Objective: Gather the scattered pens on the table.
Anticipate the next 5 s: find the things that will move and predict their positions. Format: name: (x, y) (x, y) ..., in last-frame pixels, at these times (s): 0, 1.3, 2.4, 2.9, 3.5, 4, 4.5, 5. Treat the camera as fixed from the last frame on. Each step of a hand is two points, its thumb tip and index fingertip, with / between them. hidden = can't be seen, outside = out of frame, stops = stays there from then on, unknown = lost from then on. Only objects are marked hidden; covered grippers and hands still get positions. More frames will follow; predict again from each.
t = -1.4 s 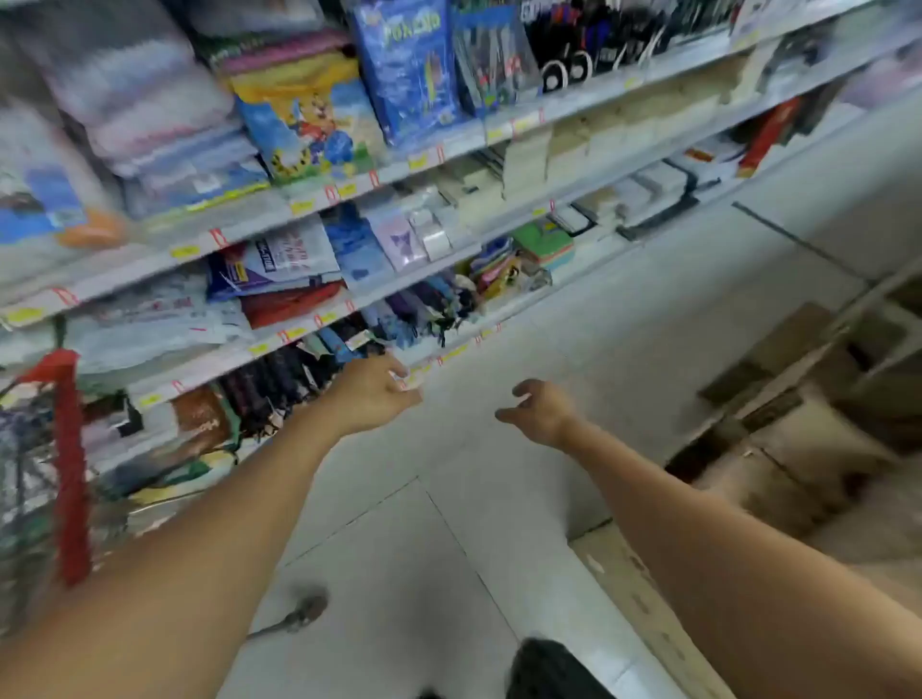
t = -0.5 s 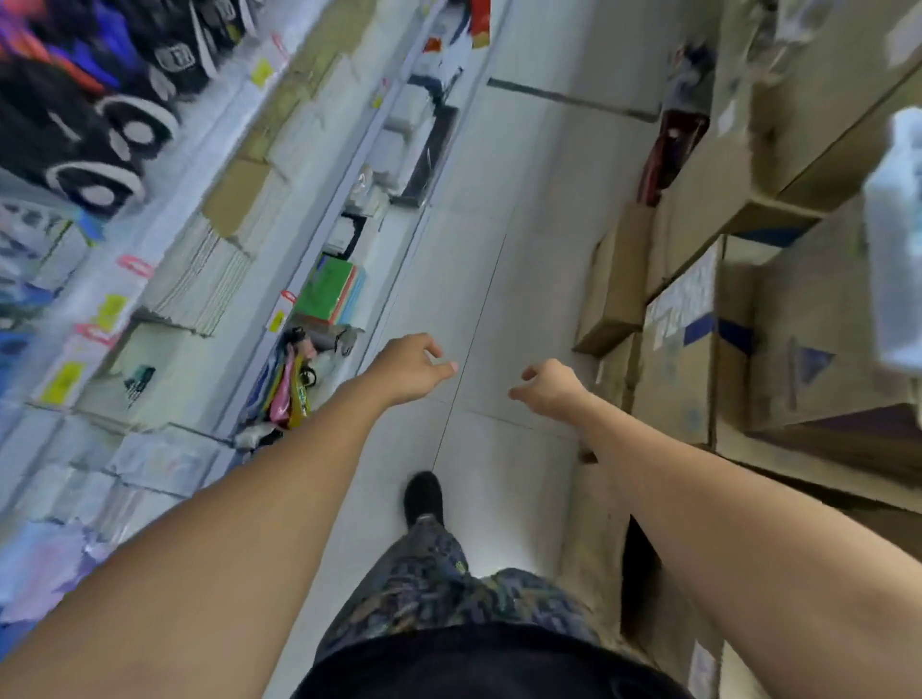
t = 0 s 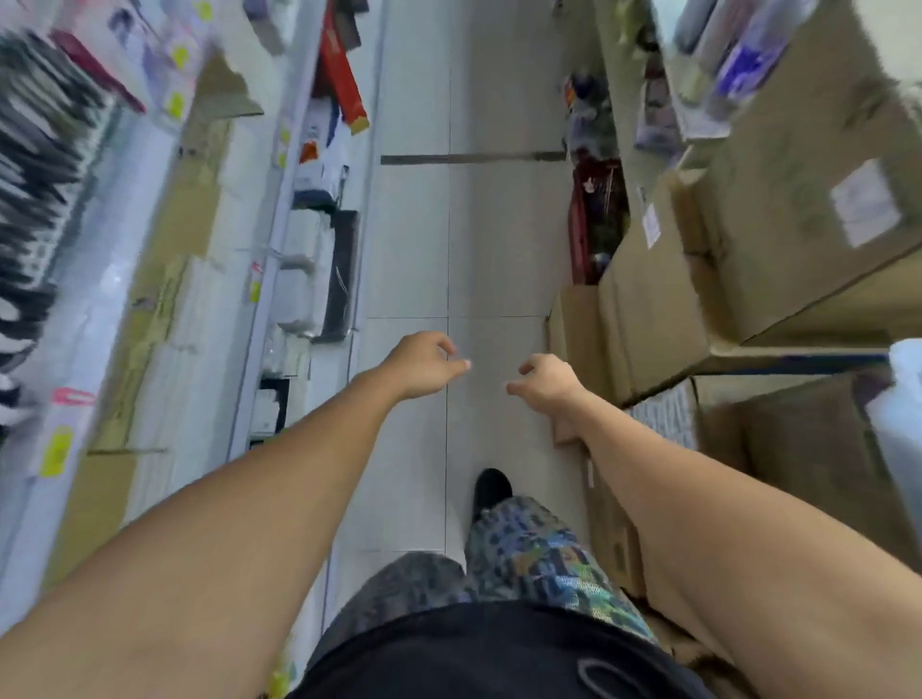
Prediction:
pile of assorted pens: hidden outside outside outside outside (747, 21) (747, 8) (738, 1)
left hand: (470, 371)/(453, 363) outside outside outside outside outside outside outside
right hand: (506, 390)/(525, 377) outside outside outside outside outside outside outside

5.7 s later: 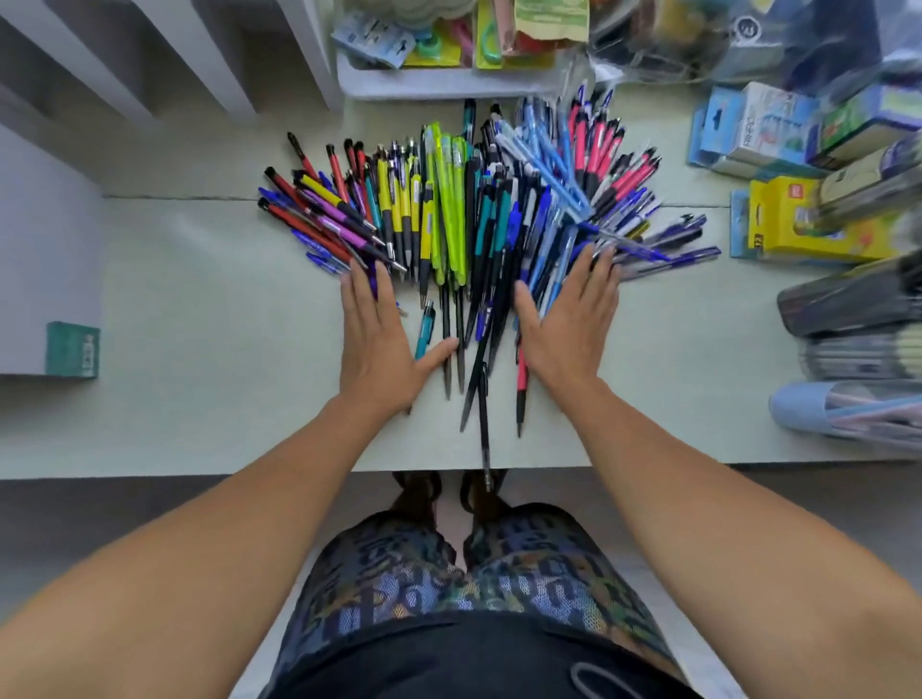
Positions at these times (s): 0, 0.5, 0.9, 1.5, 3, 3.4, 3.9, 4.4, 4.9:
pile of assorted pens: (483, 216) (479, 219) (488, 213) (486, 204) (499, 210) (500, 195) (508, 190) (505, 193) (495, 197)
left hand: (456, 331)/(371, 261) (435, 353)/(417, 352) (473, 298)/(448, 295) (411, 241)/(327, 231) (450, 197)/(368, 165) (450, 263)/(376, 201) (416, 190)/(326, 179) (428, 183)/(355, 169) (422, 280)/(363, 226)
right hand: (525, 281)/(598, 249) (485, 386)/(508, 408) (511, 327)/(529, 345) (492, 294)/(575, 252) (556, 211)/(639, 184) (492, 343)/(543, 272) (596, 255)/(658, 221) (583, 206)/(647, 201) (456, 466)/(419, 401)

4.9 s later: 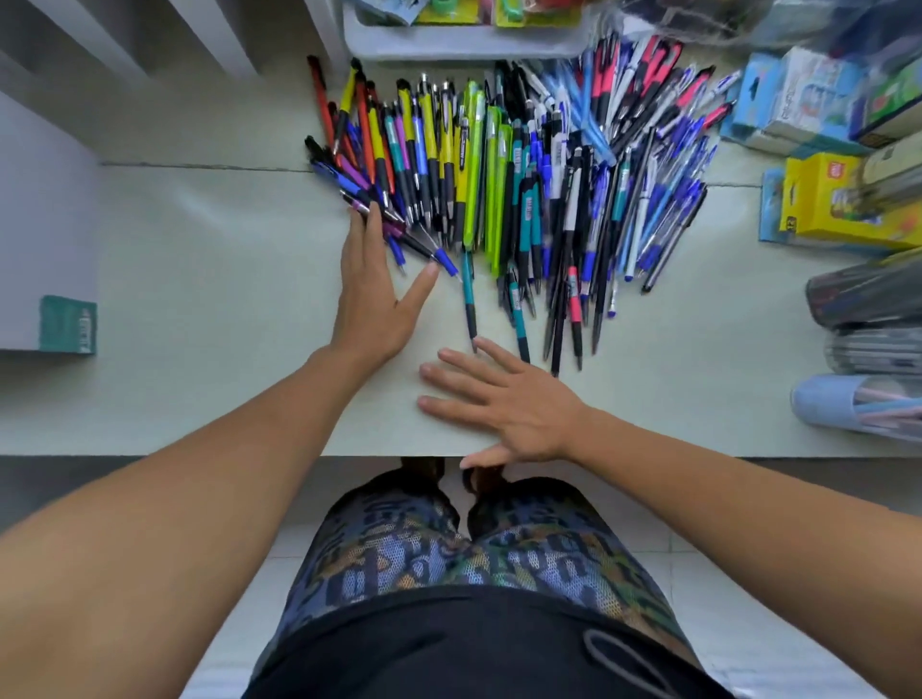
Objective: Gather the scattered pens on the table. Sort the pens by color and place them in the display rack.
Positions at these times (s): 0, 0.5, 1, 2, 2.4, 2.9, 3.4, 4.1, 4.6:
slim black pen: (460, 438) (460, 438) (460, 438) (460, 438) (397, 439) (399, 461) (401, 487) (529, 547) (558, 327)
slim black pen: hidden hidden hidden (407, 400) (407, 400) (403, 416) (405, 441) (500, 523) (529, 308)
left hand: (431, 261)/(369, 203) (409, 235)/(346, 203) (406, 297)/(372, 255) (379, 469)/(373, 459) (388, 454)/(383, 443) (384, 449)/(381, 442) (392, 477)/(387, 470) (508, 456)/(506, 461) (525, 318)/(506, 261)
right hand: (463, 455)/(425, 388) (492, 311)/(524, 232) (496, 290)/(577, 229) (413, 446)/(424, 427) (432, 415)/(436, 405) (419, 409)/(415, 403) (426, 440)/(423, 437) (550, 468)/(546, 469) (560, 244)/(558, 249)

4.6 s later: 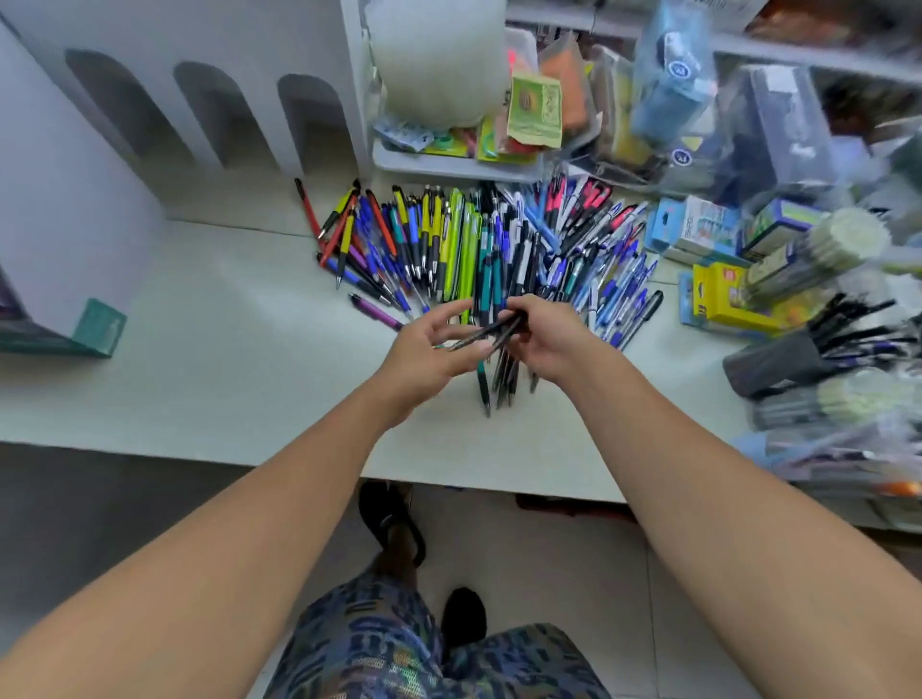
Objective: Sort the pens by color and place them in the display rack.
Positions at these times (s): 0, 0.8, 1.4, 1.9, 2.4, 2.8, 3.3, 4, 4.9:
yellow pen with black grip: hidden hidden hidden hidden hidden hidden (323, 291) (309, 337) (331, 286)
red pen with black top: hidden hidden hidden hidden hidden (253, 221) (231, 247) (303, 276) (306, 285)
left hand: (482, 345)/(471, 304) (405, 225)/(371, 205) (408, 245)/(376, 219) (396, 274)/(376, 245) (365, 271)/(359, 270) (336, 262)/(334, 258) (268, 255)/(233, 247) (316, 258)/(306, 279) (320, 283)/(313, 301)
right hand: (515, 299)/(513, 303) (533, 257)/(584, 255) (472, 342)/(494, 290) (428, 263)/(475, 231) (399, 264)/(418, 222) (339, 308)/(381, 250) (356, 307)/(387, 272) (341, 337)/(351, 311) (359, 316)/(376, 293)

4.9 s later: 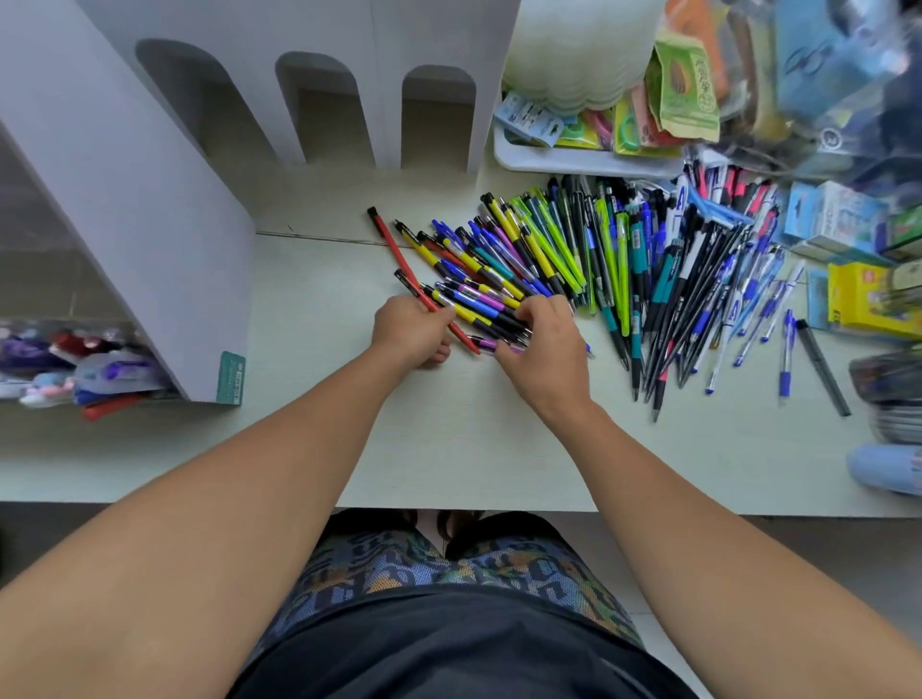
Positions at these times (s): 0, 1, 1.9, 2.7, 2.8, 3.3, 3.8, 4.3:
blue pen with black grip: (473, 306) (478, 309) (432, 307) (384, 331) (355, 375) (37, 431) outside outside
yellow pen with black grip: (464, 313) (459, 300) (444, 284) hidden hidden hidden outside outside
pair of purple pens: hidden (462, 295) (420, 304) (371, 331) (340, 381) outside outside outside
red pen with black top: (444, 317) (447, 300) (434, 275) (363, 435) (360, 444) outside outside outside
left hand: (449, 308)/(446, 331) (478, 313)/(456, 328) (448, 328)/(435, 325) (415, 337)/(400, 349) (380, 326)/(375, 347) (101, 416)/(99, 415) outside outside
right hand: (497, 345)/(516, 320) (474, 331)/(504, 332) (490, 278)/(493, 289) (426, 246)/(399, 255) (396, 256)/(368, 280) (79, 371)/(82, 356) outside outside

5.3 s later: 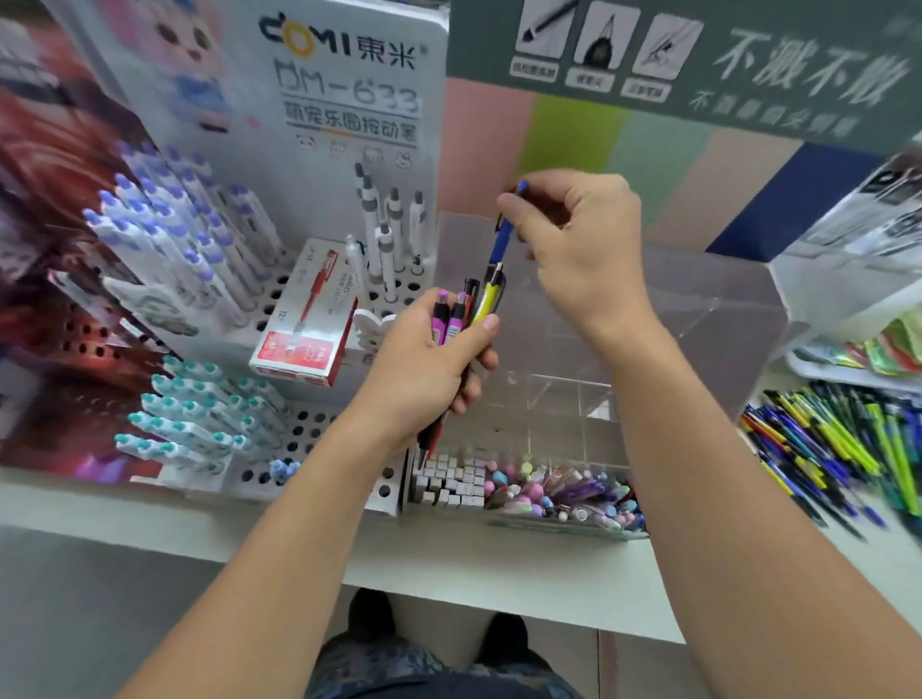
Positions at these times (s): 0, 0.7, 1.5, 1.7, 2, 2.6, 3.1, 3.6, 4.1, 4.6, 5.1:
pile of assorted pens: (843, 447) (843, 447) (843, 447) (843, 447) (843, 447) (843, 447) (843, 447) (843, 447) (843, 447) (905, 456) (887, 454)
blue pen with black grip: (501, 242) (471, 247) (471, 247) (471, 247) (471, 247) (471, 247) (471, 247) (471, 247) hidden hidden hidden
yellow pen with black grip: (487, 301) (650, 185) (575, 240) (575, 240) (575, 240) (575, 240) (575, 240) (575, 240) (575, 240) hidden hidden
pair of purple pens: (445, 327) (463, 301) (585, 319) (598, 330) (699, 232) (574, 250) (574, 250) (574, 250) (574, 250) hidden hidden
red pen with black top: (464, 310) (487, 286) (567, 298) (573, 338) (527, 332) (573, 303) (658, 205) (664, 282) (664, 282) hidden hidden
left hand: (492, 314)/(483, 318) (508, 287)/(514, 307) (607, 336)/(595, 307) (638, 339)/(605, 299) (553, 273)/(557, 292) (586, 248)/(597, 249) (679, 224)/(682, 209) (640, 265)/(648, 272) (895, 493)/(873, 488) (779, 424)/(709, 420) (754, 431)/(721, 437)
right hand: (505, 199)/(509, 216) (671, 160)/(651, 158) (597, 305)/(589, 326) (629, 304)/(626, 331) (786, 179)/(771, 195) (604, 238)/(614, 214) (679, 245)/(686, 239) (668, 268)/(669, 266) (854, 449)/(854, 457) (801, 504)/(825, 470) (783, 481)/(793, 473)

